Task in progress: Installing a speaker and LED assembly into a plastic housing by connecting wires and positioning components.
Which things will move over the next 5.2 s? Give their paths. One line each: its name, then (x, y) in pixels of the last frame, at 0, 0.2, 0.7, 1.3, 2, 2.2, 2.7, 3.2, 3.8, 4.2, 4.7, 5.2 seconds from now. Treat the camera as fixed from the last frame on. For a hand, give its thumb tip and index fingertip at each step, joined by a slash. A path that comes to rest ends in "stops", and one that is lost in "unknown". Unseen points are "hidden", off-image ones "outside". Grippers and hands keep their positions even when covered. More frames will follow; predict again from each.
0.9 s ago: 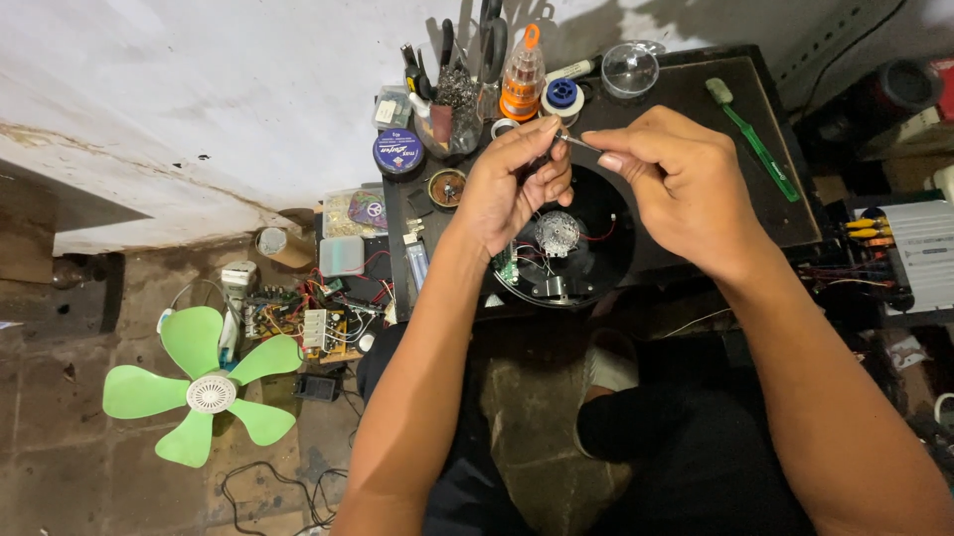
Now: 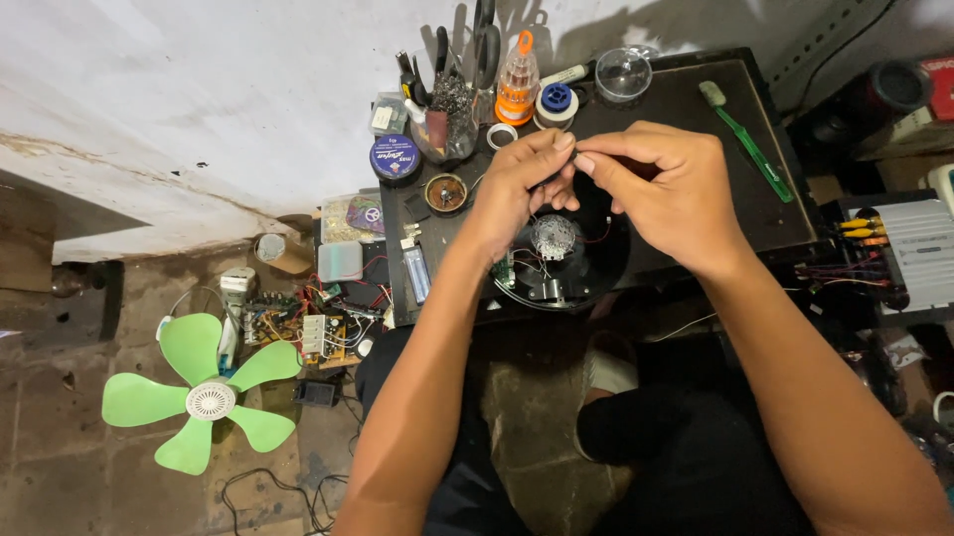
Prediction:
small black plastic part: (560, 155) (567, 153) (586, 137) (571, 135) (552, 131) (552, 133) (526, 129) (520, 122) (566, 132) (562, 138) (549, 155) (530, 136)
thin metal screwdriver bit: (577, 150) (578, 148) hidden hidden (585, 131) (591, 127) (587, 132) (577, 142) (588, 135) (604, 123) (602, 123) (599, 129)
left hand: (569, 139)/(577, 166) (566, 134)/(584, 167) (580, 139)/(603, 160) (564, 136)/(579, 170) (538, 120)/(561, 105) (544, 116)/(549, 90) (556, 120)/(525, 82) (547, 118)/(515, 89) (572, 130)/(547, 116) (586, 141)/(566, 121) (578, 148)/(589, 111) (586, 143)/(596, 113)
right hand: (587, 156)/(575, 147) (590, 147)/(578, 138) (601, 129)/(593, 128) (586, 130)/(586, 136) (598, 135)/(592, 123) (603, 138)/(599, 120) (596, 145)/(595, 129) (588, 151)/(586, 133) (598, 146)/(598, 127) (614, 139)/(615, 118) (612, 130)/(612, 112) (610, 137)/(607, 119)

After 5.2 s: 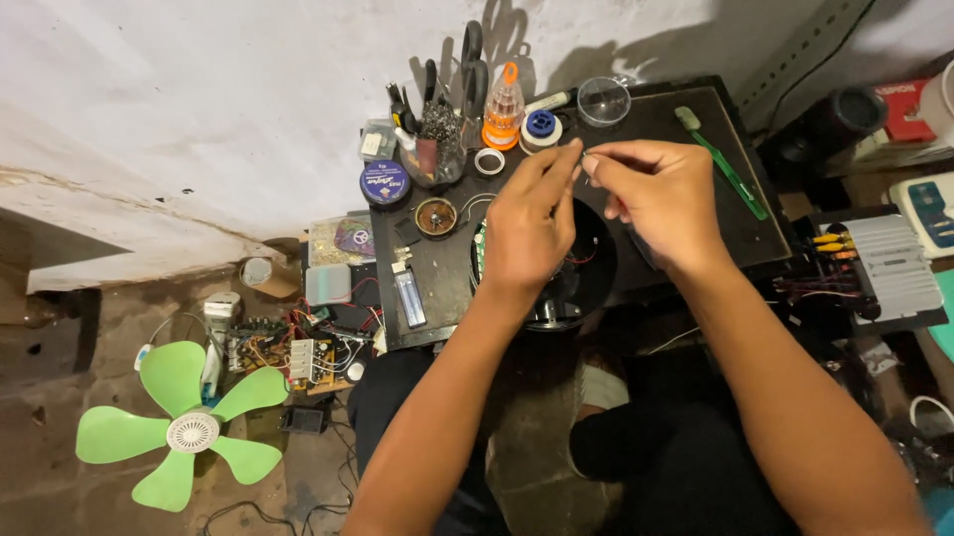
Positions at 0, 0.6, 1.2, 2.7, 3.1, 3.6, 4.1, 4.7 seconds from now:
small black plastic part: (519, 165) (495, 143) (494, 151) (526, 138) (535, 138) (537, 143) (538, 146) (539, 135)
thin metal screwdriver bit: (584, 156) (648, 163) hidden (564, 132) (551, 131) stops
left hand: (573, 171)/(582, 143) (521, 132)/(515, 115) (526, 140)/(522, 129) (539, 146)/(525, 119) (549, 147)/(536, 119) (552, 151)/(537, 125) (555, 155)/(541, 129) (546, 146)/(540, 121)
right hand: (595, 164)/(591, 147) (656, 165)/(655, 157) (612, 161)/(610, 154) (573, 143)/(571, 135) (557, 140)/(558, 134) (560, 133)/(562, 125) (555, 131)/(554, 124) (558, 131)/(561, 128)

